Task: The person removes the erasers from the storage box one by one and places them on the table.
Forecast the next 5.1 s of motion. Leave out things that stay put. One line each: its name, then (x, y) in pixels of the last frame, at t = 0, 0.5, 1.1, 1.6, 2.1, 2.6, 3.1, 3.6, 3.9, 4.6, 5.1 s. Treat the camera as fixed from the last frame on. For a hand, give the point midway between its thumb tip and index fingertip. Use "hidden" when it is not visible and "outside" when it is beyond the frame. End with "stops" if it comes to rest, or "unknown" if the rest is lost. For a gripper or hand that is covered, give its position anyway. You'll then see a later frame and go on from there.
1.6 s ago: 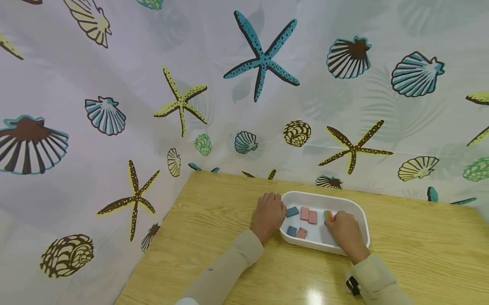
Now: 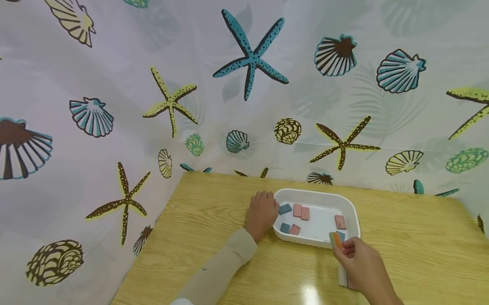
green and orange eraser: (335, 241) (336, 260) (334, 271) stops
right hand: (335, 244) (335, 262) (334, 271) (331, 273) (331, 274) (332, 270) (341, 239) (335, 229) (333, 226) (332, 220) (332, 220)

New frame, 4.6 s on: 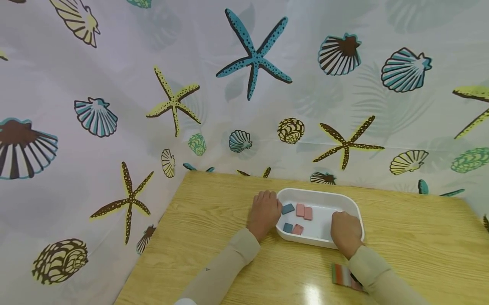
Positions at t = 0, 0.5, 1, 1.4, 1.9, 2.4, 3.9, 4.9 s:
pink eraser with dark mark: hidden hidden (331, 217) (330, 213) (330, 221) (331, 234) (328, 271) (327, 270)
right hand: (335, 220) (335, 220) (330, 221) (329, 218) (330, 222) (329, 233) (326, 269) (325, 270)

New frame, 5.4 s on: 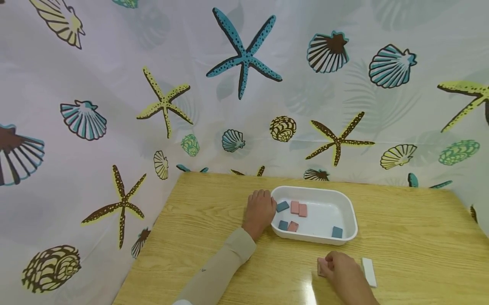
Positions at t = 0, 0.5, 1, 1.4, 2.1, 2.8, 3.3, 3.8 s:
blue eraser: (337, 232) (337, 232) hidden hidden hidden (327, 226) (324, 219) (321, 214)
right hand: (321, 257) (332, 230) (330, 225) (329, 222) (330, 221) (329, 223) (322, 221) (320, 215)

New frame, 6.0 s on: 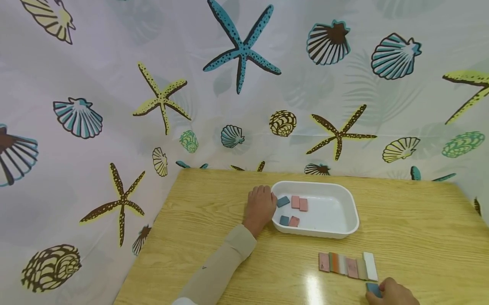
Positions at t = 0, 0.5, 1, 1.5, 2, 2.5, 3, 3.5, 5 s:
pink eraser: (303, 204) (303, 204) (303, 204) (303, 204) (303, 204) (303, 204) (304, 202) (304, 203) (341, 222)

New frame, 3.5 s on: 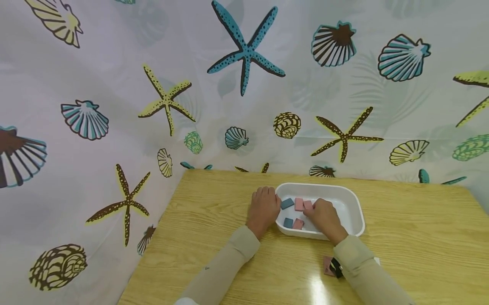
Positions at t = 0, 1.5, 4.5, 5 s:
pink eraser: (308, 206) (345, 227) (363, 289) hidden
right hand: (307, 208) (345, 229) (358, 288) (333, 245)

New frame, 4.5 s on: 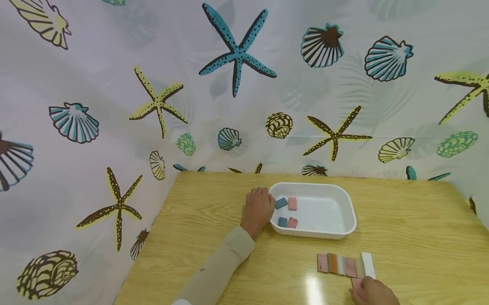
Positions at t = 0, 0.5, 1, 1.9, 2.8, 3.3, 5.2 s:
pink eraser: (293, 203) (293, 203) (293, 203) (292, 203) (294, 201) (300, 205) (354, 283)
right hand: (352, 284) (327, 242) (307, 219) (293, 207) (295, 207) (301, 208) (351, 284)

